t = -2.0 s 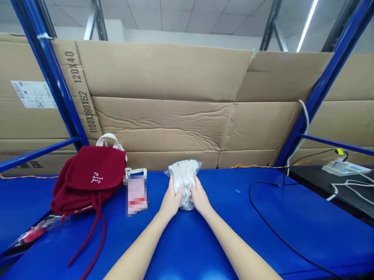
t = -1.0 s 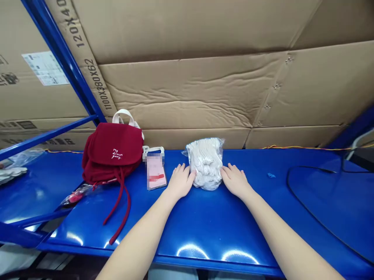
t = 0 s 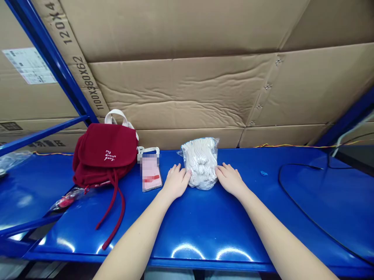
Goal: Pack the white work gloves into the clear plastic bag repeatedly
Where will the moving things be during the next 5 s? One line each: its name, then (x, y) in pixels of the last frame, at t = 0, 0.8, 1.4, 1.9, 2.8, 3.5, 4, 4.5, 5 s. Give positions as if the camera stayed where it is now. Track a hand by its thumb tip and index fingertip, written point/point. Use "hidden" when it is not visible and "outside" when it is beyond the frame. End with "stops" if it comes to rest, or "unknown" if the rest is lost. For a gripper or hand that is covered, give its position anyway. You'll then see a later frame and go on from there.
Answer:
clear plastic bag: (201, 164) (201, 164) (201, 164) (200, 164) (205, 171) (208, 179) (207, 173) (201, 166) (210, 172)
left hand: (190, 171)/(188, 172) (190, 171)/(187, 173) (190, 171)/(187, 172) (191, 169)/(186, 178) (183, 174)/(179, 182) (190, 169)/(188, 174) (192, 173)/(193, 163) (181, 159)/(180, 165) (210, 184)/(208, 183)
right hand: (216, 168)/(214, 168) (216, 168)/(215, 168) (216, 168)/(215, 168) (212, 168)/(218, 176) (228, 169)/(230, 173) (226, 169)/(226, 173) (241, 162)/(235, 170) (215, 184)/(209, 170) (211, 173)/(210, 172)

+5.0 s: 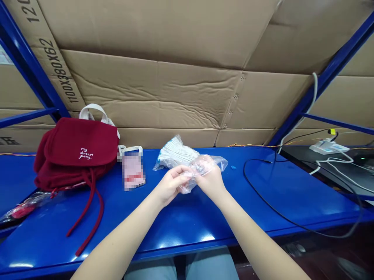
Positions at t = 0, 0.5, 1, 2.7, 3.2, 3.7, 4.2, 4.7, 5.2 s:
bundle of white work gloves: (178, 156) (180, 158) (183, 161) (178, 159) (193, 168) (209, 160) (202, 165) (199, 165) (193, 171)
clear plastic bag: (191, 165) (189, 165) (182, 159) (189, 164) (194, 168) (164, 147) (163, 157) (148, 145) (149, 150)
left hand: (191, 174)/(189, 175) (192, 174)/(180, 161) (174, 153)/(178, 153) (167, 167)/(163, 146) (166, 168)/(166, 156) (136, 149)/(120, 141) (147, 155)/(147, 148) (153, 155)/(151, 149) (172, 158)/(169, 149)
right hand: (192, 166)/(191, 166) (190, 184)/(201, 148) (198, 145)/(192, 151) (188, 172)/(186, 157) (204, 171)/(200, 157) (221, 164)/(219, 152) (213, 170)/(210, 157) (212, 170)/(209, 157) (208, 173)/(201, 159)

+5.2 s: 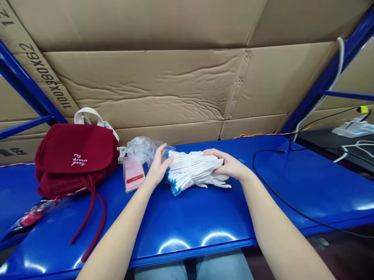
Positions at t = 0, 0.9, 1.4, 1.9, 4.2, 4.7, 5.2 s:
bundle of white work gloves: (195, 170) (191, 165) (188, 167) (191, 165) (166, 153) (172, 160) (173, 156)
thin white elastic band: hidden (189, 162) (189, 166) (190, 170) hidden (214, 173) (216, 172)
left hand: (171, 157)/(167, 147) (175, 163)/(178, 165) (184, 173)/(179, 175) (178, 177)/(178, 183) (154, 149)/(161, 154) (164, 155)/(166, 161) (171, 159)/(160, 149)
right hand: (212, 171)/(203, 155) (198, 163)/(205, 165) (199, 167)/(200, 166) (199, 163)/(212, 168) (182, 191)/(178, 183) (218, 165)/(221, 171) (180, 166)/(180, 162)

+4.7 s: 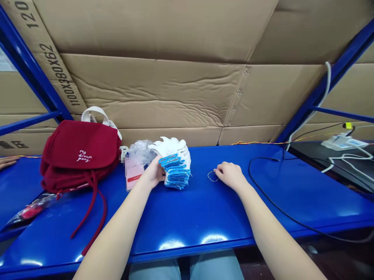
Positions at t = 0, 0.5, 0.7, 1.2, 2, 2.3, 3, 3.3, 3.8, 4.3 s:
bundle of white work gloves: (174, 162) (175, 158) (182, 162) stops
left hand: (166, 156)/(168, 163) (173, 161)/(162, 151) (173, 158)/(166, 152) (177, 166)/(171, 149) (174, 173)/(177, 163) (174, 174)/(176, 163) (169, 175)/(172, 172) (177, 178)/(173, 174) (176, 175)/(173, 173) (173, 177)/(175, 174)
right hand: (216, 169)/(219, 175) (182, 167)/(182, 164) (190, 160)/(191, 164) (190, 165)/(190, 160) (180, 174)/(190, 162) (177, 180)/(189, 163) (179, 180)/(189, 161) (182, 174)/(189, 161) stops

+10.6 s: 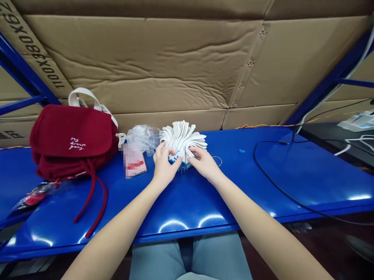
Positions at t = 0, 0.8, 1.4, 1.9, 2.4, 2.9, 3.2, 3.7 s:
left hand: (180, 158)/(175, 154) (184, 161)/(167, 139) (184, 160)/(168, 140) (183, 160)/(169, 140) (181, 160)/(164, 140) (186, 164)/(180, 159) (178, 170)/(178, 150) (175, 168)/(174, 141)
right hand: (187, 158)/(186, 149) (192, 157)/(187, 152) (216, 164)/(215, 166) (199, 164)/(197, 159) unknown

